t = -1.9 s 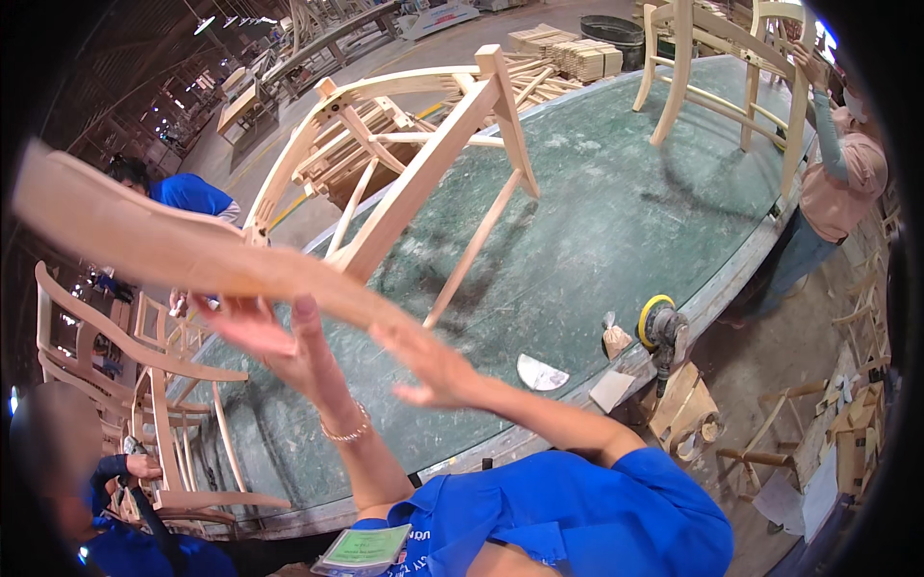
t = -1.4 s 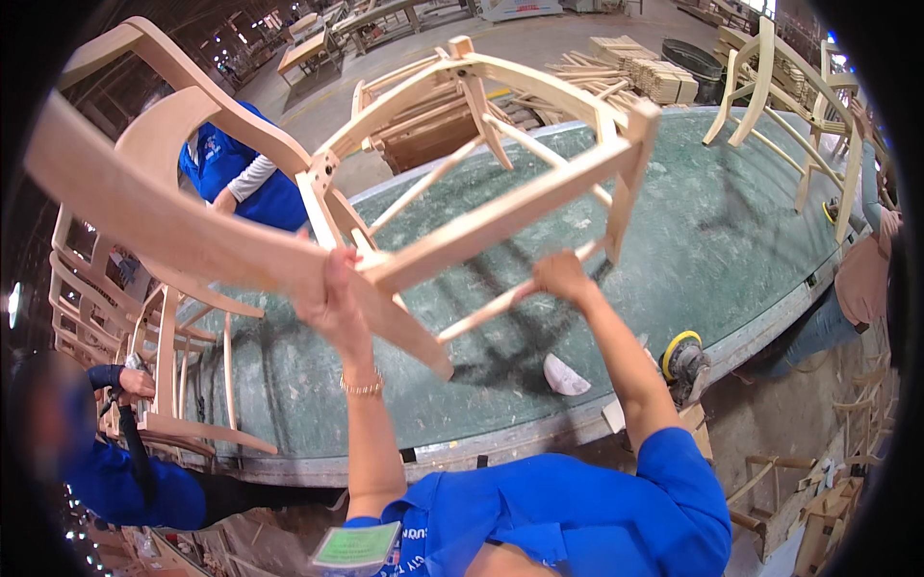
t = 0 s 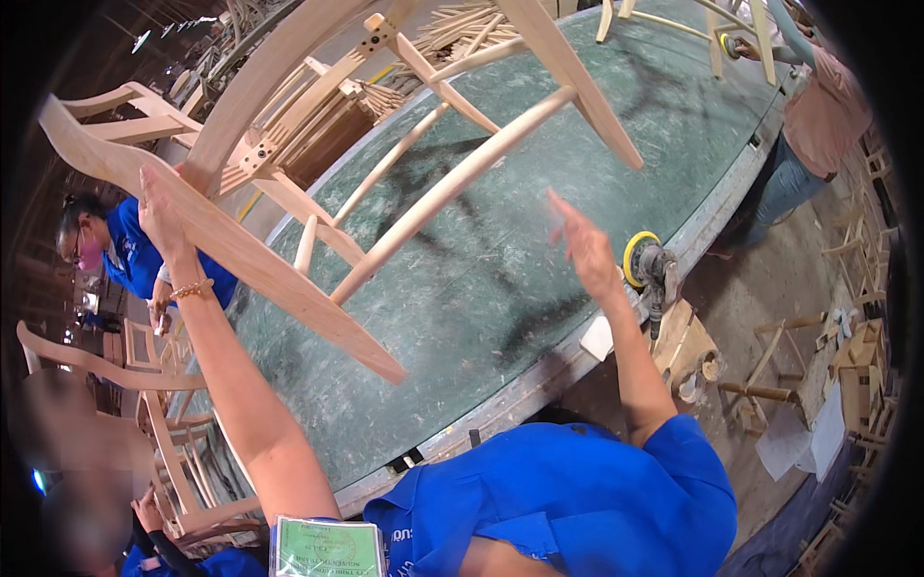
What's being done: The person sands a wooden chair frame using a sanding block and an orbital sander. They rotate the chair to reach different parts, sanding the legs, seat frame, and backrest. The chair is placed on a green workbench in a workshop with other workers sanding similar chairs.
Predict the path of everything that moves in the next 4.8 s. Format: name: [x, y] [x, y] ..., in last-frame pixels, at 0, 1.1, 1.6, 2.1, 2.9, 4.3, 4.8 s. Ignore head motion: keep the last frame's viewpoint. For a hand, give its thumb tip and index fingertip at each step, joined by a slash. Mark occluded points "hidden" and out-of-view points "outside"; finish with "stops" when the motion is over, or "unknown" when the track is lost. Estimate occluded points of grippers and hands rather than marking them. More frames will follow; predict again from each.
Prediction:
wooden chair frame: [310, 130] [282, 135] [284, 123] [302, 111] [278, 136] [287, 121] [279, 98]
folded half-round sandpaper: hidden [428, 80] [389, 95] [350, 134] [380, 294] [462, 343] [462, 343]
small plastic bag of wood filler: [610, 271] [610, 271] [610, 271] [610, 271] [610, 271] [545, 214] [359, 153]
left hand: [144, 171]/[174, 167] [144, 135]/[163, 137] [156, 125]/[177, 129] [153, 131]/[174, 131] [146, 132]/[166, 136] [155, 133]/[164, 128] [152, 104]/[178, 101]
right hand: [563, 223]/[552, 200] [417, 115]/[411, 85] [381, 137]/[366, 106] [348, 171]/[333, 147] [390, 320]/[378, 301] [564, 203]/[557, 209] [361, 135]/[354, 141]

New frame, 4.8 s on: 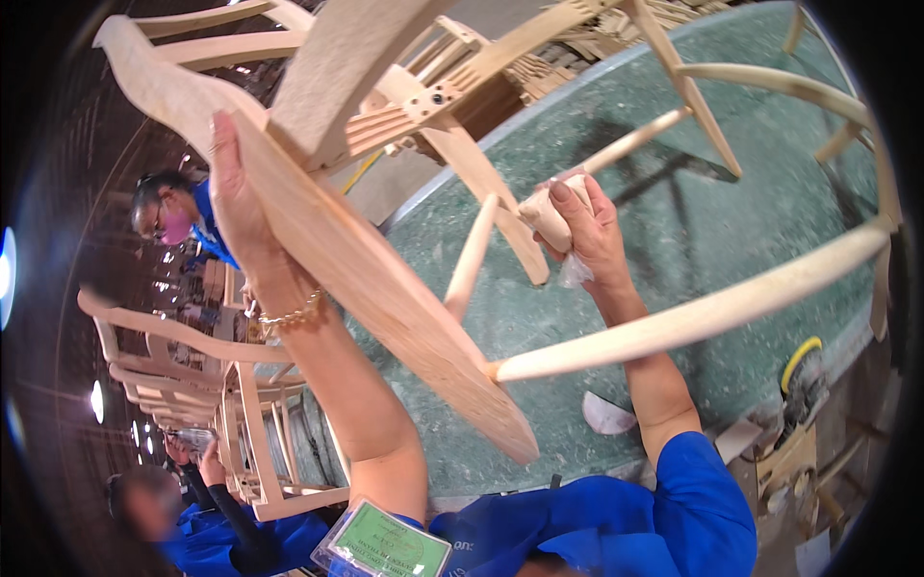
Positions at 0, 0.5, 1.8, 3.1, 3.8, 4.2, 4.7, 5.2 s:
wooden chair frame: [433, 108] [418, 104] [420, 107] [430, 97] [532, 114] [669, 252] [718, 256] [497, 130]
small plastic bag of wood filler: [556, 213] [387, 169] [369, 185] [396, 216] [667, 334] stops
left hand: [218, 124]/[265, 111] [222, 115]/[271, 99] [214, 123]/[273, 98] [226, 147]/[280, 127] [218, 229]/[264, 185] [481, 247]/[469, 222] [487, 283]/[491, 265] [387, 455]/[389, 396]
right hand: [559, 184]/[542, 182] [365, 194]/[359, 140] [335, 191]/[337, 171] [396, 209]/[327, 186] [534, 454]/[538, 398] [630, 481]/[663, 447] [646, 502]/[692, 461] [763, 336]/[797, 291]

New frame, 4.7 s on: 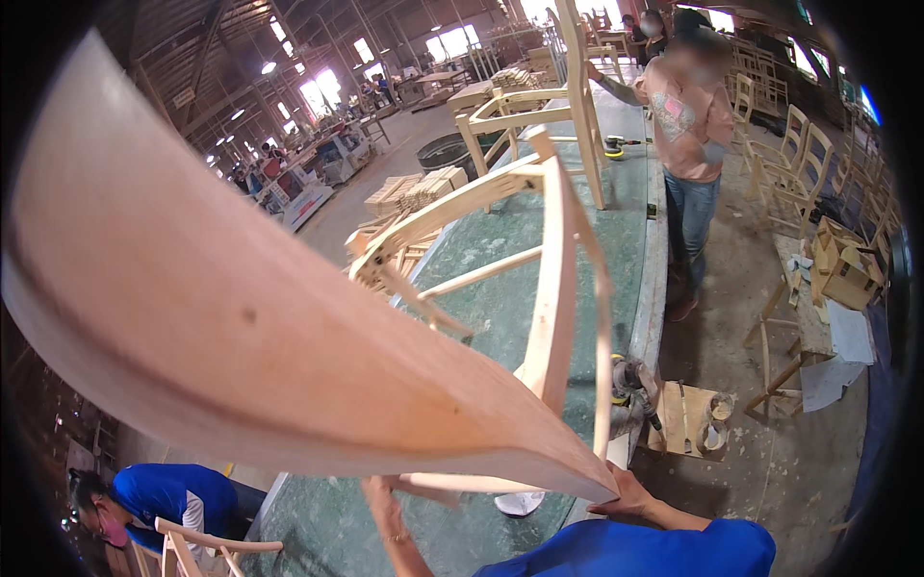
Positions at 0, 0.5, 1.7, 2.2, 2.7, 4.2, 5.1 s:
wooden chair frame: [491, 361] [343, 345] [360, 340] [329, 341] [298, 368] [319, 332] [324, 329]
small plastic bag of wood filler: [508, 430] [508, 430] [508, 430] [508, 430] [508, 430] [366, 304] [371, 291]
left hand: [371, 460]/[370, 454] [353, 537]/[338, 512] [260, 443]/[250, 417] [254, 345]/[222, 327] [251, 334]/[221, 319] [239, 361]/[205, 335] [243, 359]/[205, 329]
right hand: [584, 512]/[590, 469] [536, 369]/[542, 334] [542, 403]/[537, 390] [479, 346]/[482, 343] [477, 327]/[483, 337] [383, 283]/[366, 284] [376, 263]/[367, 261]

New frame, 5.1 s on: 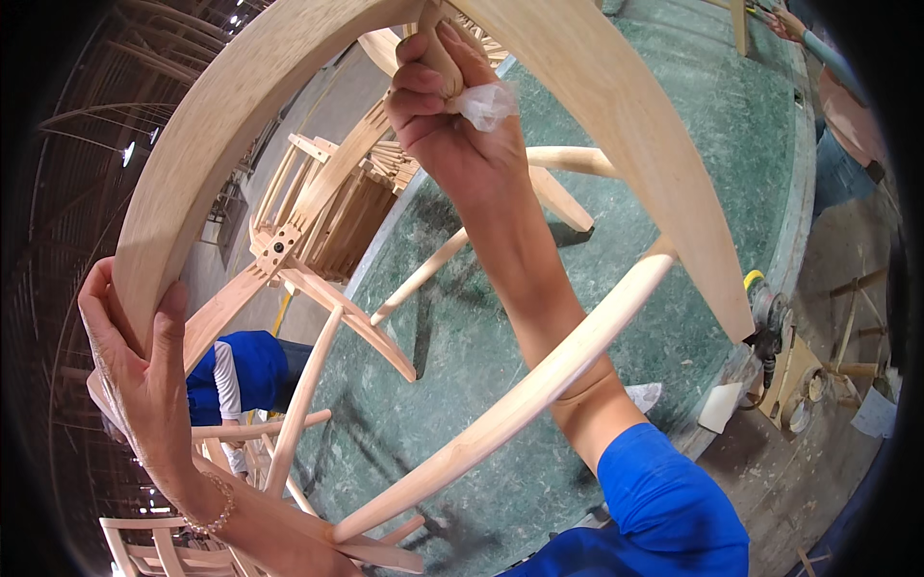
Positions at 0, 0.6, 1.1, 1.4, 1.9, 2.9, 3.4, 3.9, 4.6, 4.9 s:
wooden chair frame: [339, 173] [342, 172] [346, 160] [347, 153] [348, 156] [352, 131] [364, 192] [368, 207] [157, 267] [221, 300]
small plastic bag of wood filler: [450, 72] [470, 57] [462, 86] [465, 39] [457, 46] [481, 113] [555, 418] [555, 429] stops
left hand: [173, 295]/[111, 259] [166, 289]/[112, 251] [170, 247]/[122, 218] [171, 228]/[126, 206] [174, 219]/[128, 192] [183, 227]/[129, 203] [156, 227]/[126, 196] [171, 167]/[122, 155] [212, 203]/[112, 192] [179, 321]/[87, 296]
right hand: [456, 21]/[431, 18] [463, 13]/[442, 2] [433, 72]/[446, 15] [438, 21]/outside [448, 29]/outside [473, 121]/[496, 31] [545, 429]/[539, 379] [670, 341]/[659, 322] [719, 195]/[720, 157] [706, 142]/[692, 122]

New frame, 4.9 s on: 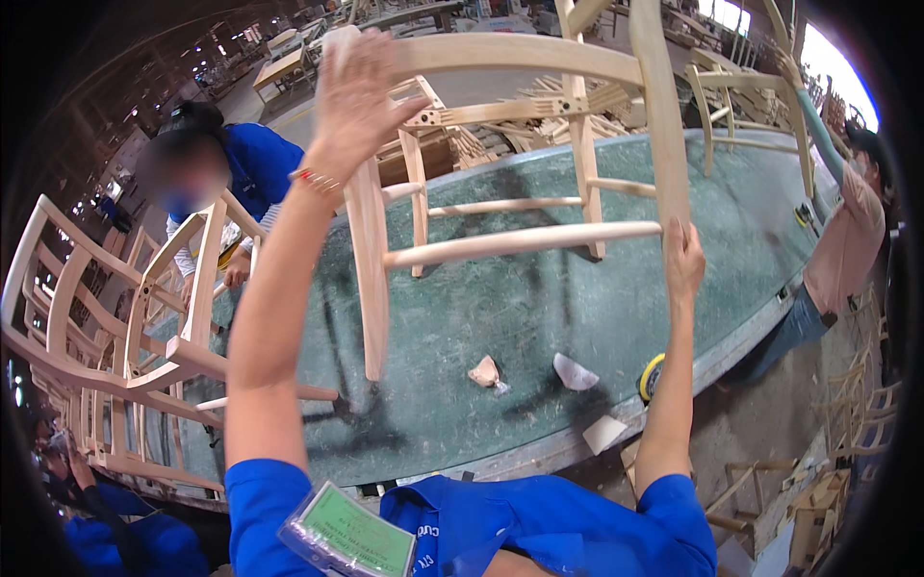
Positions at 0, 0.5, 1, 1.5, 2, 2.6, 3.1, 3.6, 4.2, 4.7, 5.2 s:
wooden chair frame: [505, 113] [523, 119] [610, 148] [680, 204] [403, 228] stops
wooden chair frame: [180, 310] [180, 310] [180, 310] [180, 310] [180, 310] [180, 310] [180, 310] [180, 310] [262, 324] [267, 358] [333, 399]
folded half-round sandpaper: [575, 374] [575, 374] [575, 374] [575, 374] [570, 364] [547, 455] [532, 458] stops
small plastic bag of wood filler: [485, 374] [485, 374] [485, 374] [485, 374] [485, 374] [503, 397] [338, 491] [315, 503] stops
left hand: [425, 98]/[394, 34] [388, 283]/[389, 273] [450, 391]/[444, 391] [627, 291]/[613, 284] [528, 345]/[512, 320] [512, 399]/[494, 391] [342, 486]/[338, 488] [323, 484]/[303, 486] [236, 399]/[236, 397] [431, 390]/[381, 345] [338, 492]/[346, 475]
right hand: [675, 220]/[677, 219] [659, 223]/[683, 212] [695, 287]/[710, 279] [669, 360]/[679, 344] [567, 386]/[573, 348] [577, 457]/[569, 428] [602, 451]/[599, 419] [546, 416]/[541, 387] [374, 345]/[372, 321] [429, 318]/[419, 309] [461, 373]/[470, 347]

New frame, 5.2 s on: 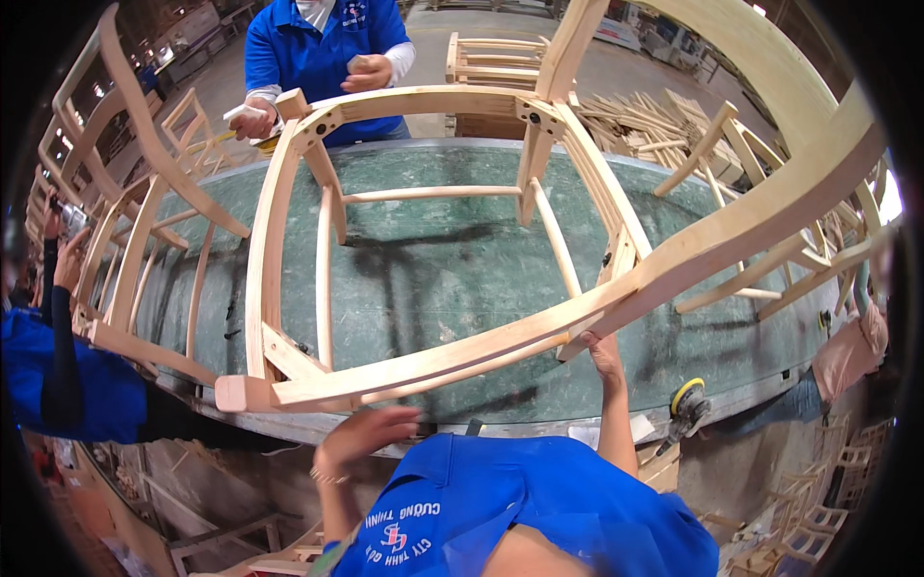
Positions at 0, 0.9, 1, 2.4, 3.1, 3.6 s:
wooden chair frame: [476, 325] [568, 285] [577, 283] [661, 341] [468, 443] [401, 414]
left hand: [414, 431]/[418, 412] [218, 419]/[218, 324] [216, 418]/[218, 323] [199, 365]/[216, 297] [216, 372]/[235, 302] [217, 331]/[240, 307]
right hand: [583, 336]/[579, 314] [608, 344]/[608, 329] [607, 345]/[608, 329] [596, 333]/[609, 301] [601, 347]/[611, 314] [583, 358]/[597, 320]

